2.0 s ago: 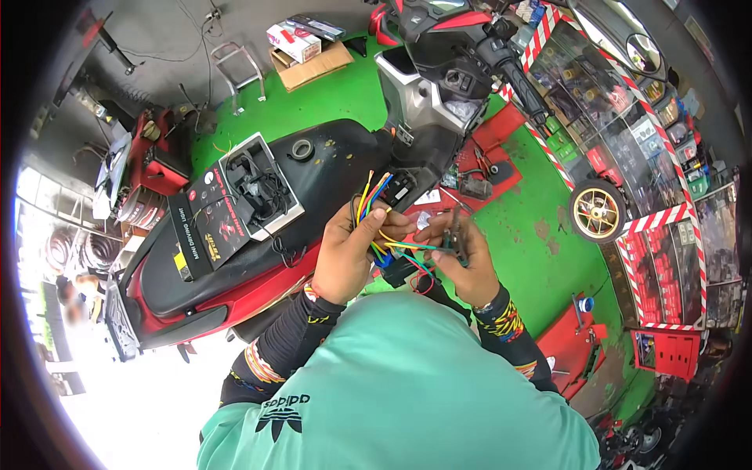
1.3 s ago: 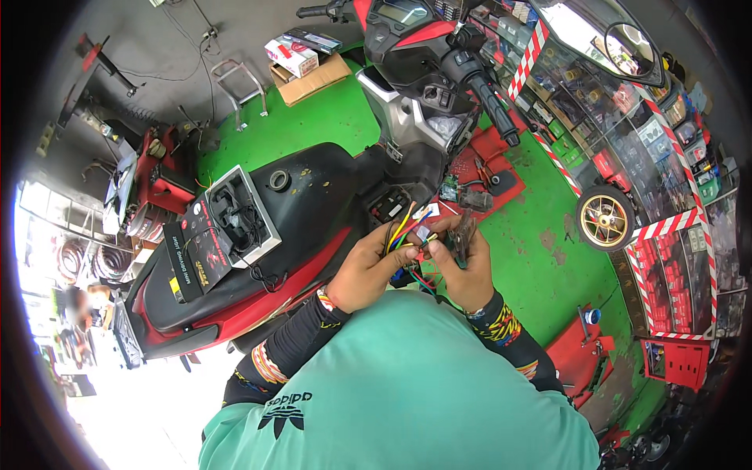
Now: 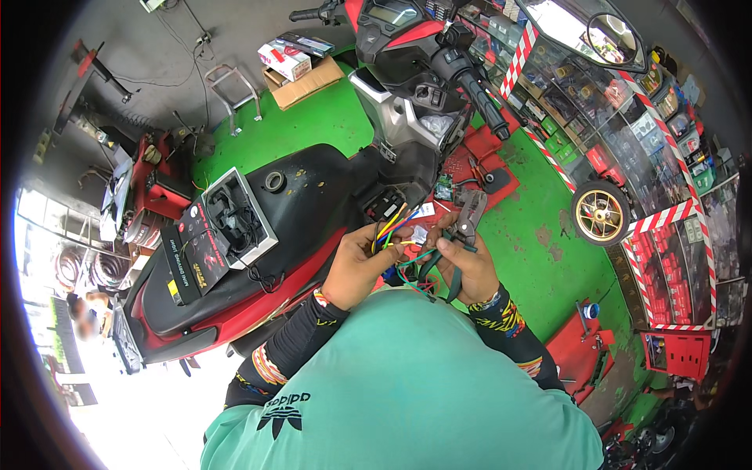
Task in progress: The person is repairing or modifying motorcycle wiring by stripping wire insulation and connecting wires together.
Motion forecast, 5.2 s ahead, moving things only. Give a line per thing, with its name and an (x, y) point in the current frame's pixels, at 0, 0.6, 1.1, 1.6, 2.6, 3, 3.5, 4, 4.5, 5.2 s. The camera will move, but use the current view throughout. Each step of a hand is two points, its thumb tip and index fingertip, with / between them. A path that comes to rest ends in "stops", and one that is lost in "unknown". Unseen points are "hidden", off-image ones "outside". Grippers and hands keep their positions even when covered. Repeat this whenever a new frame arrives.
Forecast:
multicolored wire harness with black relay: (399, 249) (393, 255) (390, 265) (392, 268) (373, 262) (372, 262) (364, 260) (342, 255) (337, 256) (353, 265)
green-handled wire stripper pliers: (464, 229) (427, 258) (413, 267) (419, 267) (426, 273) (420, 275) (428, 268) (448, 252) (456, 261) (452, 261)
left hand: (403, 252)/(408, 238) (393, 248)/(394, 243) (395, 263)/(401, 252) (398, 267)/(404, 255) (363, 236)/(367, 230) (362, 237)/(366, 231) (347, 233)/(352, 226) (325, 229)/(330, 221) (316, 227)/(322, 220) (346, 238)/(348, 225)
right hand: (445, 239)/(442, 223) (426, 264)/(420, 236) (412, 273)/(404, 239) (412, 278)/(405, 249) (402, 290)/(414, 260) (402, 289)/(411, 262) (408, 286)/(414, 253) (434, 274)/(430, 258) (442, 278)/(436, 264) (434, 284)/(432, 272)

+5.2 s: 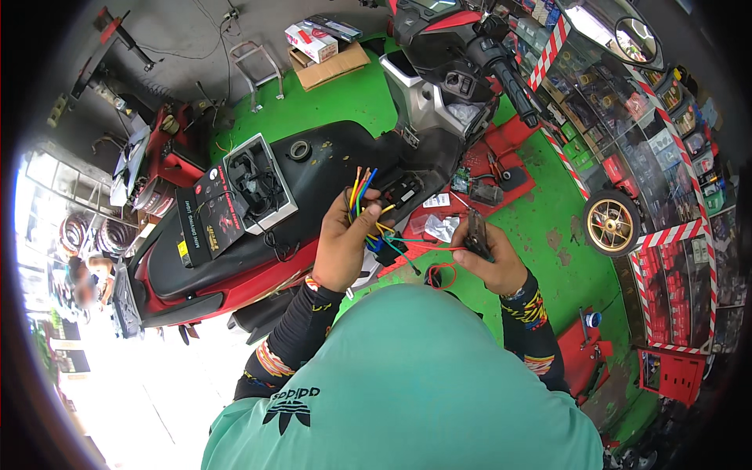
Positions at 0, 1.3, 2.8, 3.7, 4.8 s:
multicolored wire harness with black relay: (377, 233) (392, 242) (401, 239) (396, 243) (403, 248)
green-handled wire stripper pliers: (476, 237) (463, 229) (452, 226) (445, 223) (440, 218)
left hand: (372, 205)/(375, 193) (393, 230)/(401, 220) (414, 252)/(419, 239) (405, 240)/(406, 243) (412, 240)/(413, 243)
right hand: (456, 258)/(454, 247) (437, 239)/(443, 228) (425, 233)/(432, 217) (425, 233)/(428, 209) (427, 225)/(426, 196)

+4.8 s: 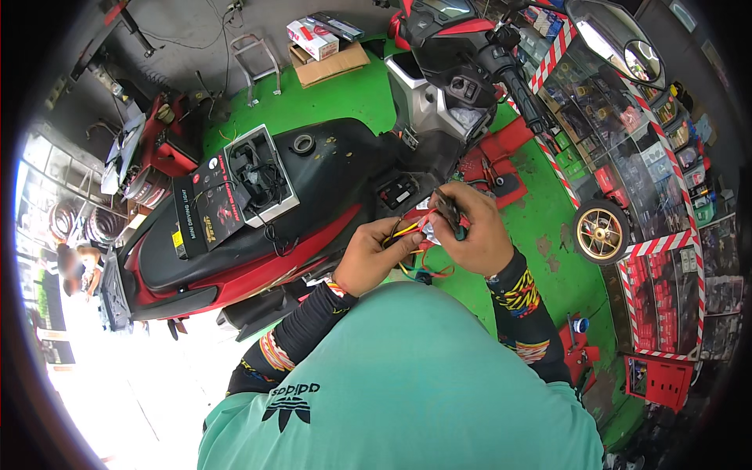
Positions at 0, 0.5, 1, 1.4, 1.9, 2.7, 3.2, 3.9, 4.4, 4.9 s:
multicolored wire harness with black relay: (410, 244) (397, 241) (384, 241) (390, 241) (392, 244) stops
green-handled wire stripper pliers: (449, 216) (442, 219) (422, 247) (419, 237) (419, 237) (428, 230) (441, 235) (420, 241) stops
left hand: (419, 237)/(419, 240) (409, 231)/(407, 239) (385, 221)/(390, 220) (399, 234)/(401, 232) (401, 244)/(400, 237) (405, 236)/(404, 234) (399, 226)/(404, 222) (401, 234)/(406, 233) stops
right hand: (435, 222)/(436, 194) (432, 228)/(431, 199) (415, 265)/(404, 246) (414, 258)/(393, 237) (410, 257)/(394, 236) (421, 254)/(405, 230) (441, 247)/(444, 214) (424, 252)/(424, 216) stops

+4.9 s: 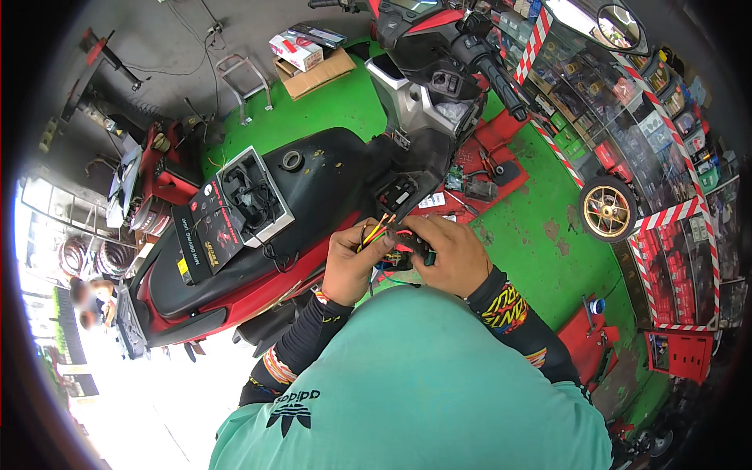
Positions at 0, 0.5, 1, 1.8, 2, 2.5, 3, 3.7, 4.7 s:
multicolored wire harness with black relay: (388, 249) (386, 251) (389, 248) (357, 248) (356, 249) (361, 242) (357, 248) (354, 252) (350, 247)
green-handled wire stripper pliers: (414, 244) (414, 246) (425, 245) (511, 203) (481, 211) (430, 225) (430, 207) (429, 239) (457, 238)
left hand: (389, 241)/(394, 236) (389, 242)/(393, 238) (394, 236)/(399, 237) (346, 220)/(354, 220) (347, 218)/(356, 216) (338, 218)/(359, 208) (329, 222)/(350, 206) (324, 224)/(340, 202) (350, 243)/(326, 196)
right hand: (415, 256)/(408, 222) (415, 256)/(404, 222) (415, 265)/(403, 225) (503, 210)/(511, 172) (471, 227)/(488, 190) (408, 241)/(409, 210) (401, 231)/(406, 209) (407, 260)/(408, 230) (420, 268)/(437, 236)

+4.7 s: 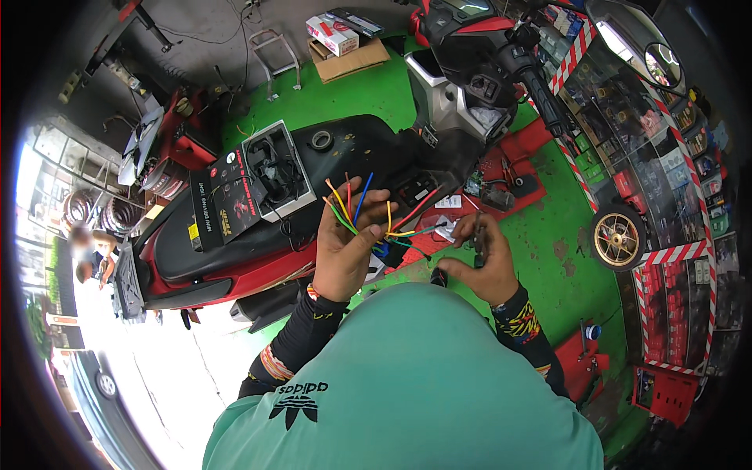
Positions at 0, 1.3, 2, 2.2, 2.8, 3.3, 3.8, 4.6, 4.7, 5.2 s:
multicolored wire harness with black relay: (376, 234) (374, 234) (412, 247) (412, 249) (420, 263) (410, 256) (412, 262) (421, 270) (425, 270) (439, 268)
green-handled wire stripper pliers: (481, 241) (457, 240) (451, 218) (453, 220) (481, 217) (450, 244) (433, 247) (449, 254) (452, 254) (465, 258)
left hand: (377, 230)/(359, 180) (370, 225)/(325, 175) (421, 259)/(418, 233) (420, 248)/(417, 227) (424, 247)/(425, 242) (411, 237)/(413, 232) (415, 256)/(422, 243) (436, 253)/(435, 254) (442, 252)/(440, 253) (449, 257)/(455, 254)
right hand: (441, 265)/(462, 236) (433, 246)/(438, 237) (433, 235)/(439, 227) (433, 241)/(436, 231) (451, 233)/(455, 213) (450, 265)/(447, 218) (442, 270)/(429, 221) (446, 275)/(437, 235) (448, 275)/(440, 235) (460, 277)/(459, 231)

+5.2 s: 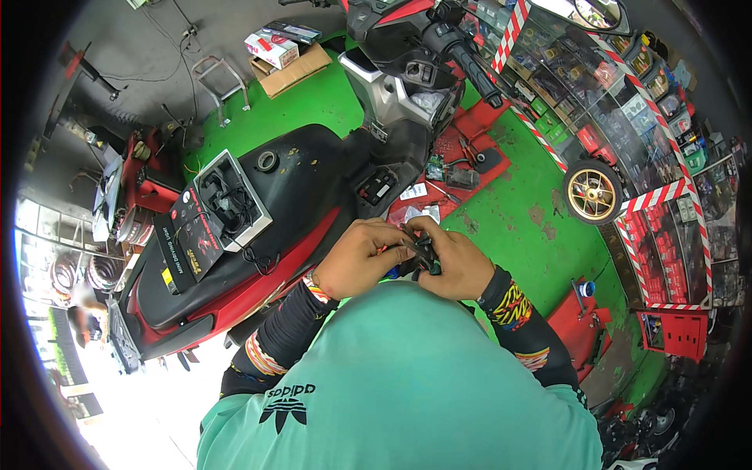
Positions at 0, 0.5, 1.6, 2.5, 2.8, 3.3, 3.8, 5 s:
multicolored wire harness with black relay: (398, 267) (394, 264) (388, 263) (384, 264) (386, 262) (387, 269) (383, 270) (372, 268)
green-handled wire stripper pliers: (424, 251) (435, 243) (421, 239) (467, 225) (450, 240) (421, 242) (429, 244) (384, 249)
left hand: (406, 254)/(412, 250) (409, 248)/(410, 245) (390, 248)/(395, 247) (382, 250)/(378, 248) (379, 249)/(372, 246) (388, 257)/(384, 251) (387, 258)/(382, 251) (363, 258)/(359, 252)
right hand: (423, 271)/(413, 226) (428, 265)/(420, 226) (399, 246)/(395, 217) (439, 228)/(442, 211) (435, 248)/(440, 212) (398, 252)/(400, 226) (395, 253)/(399, 240) (396, 257)/(376, 225)

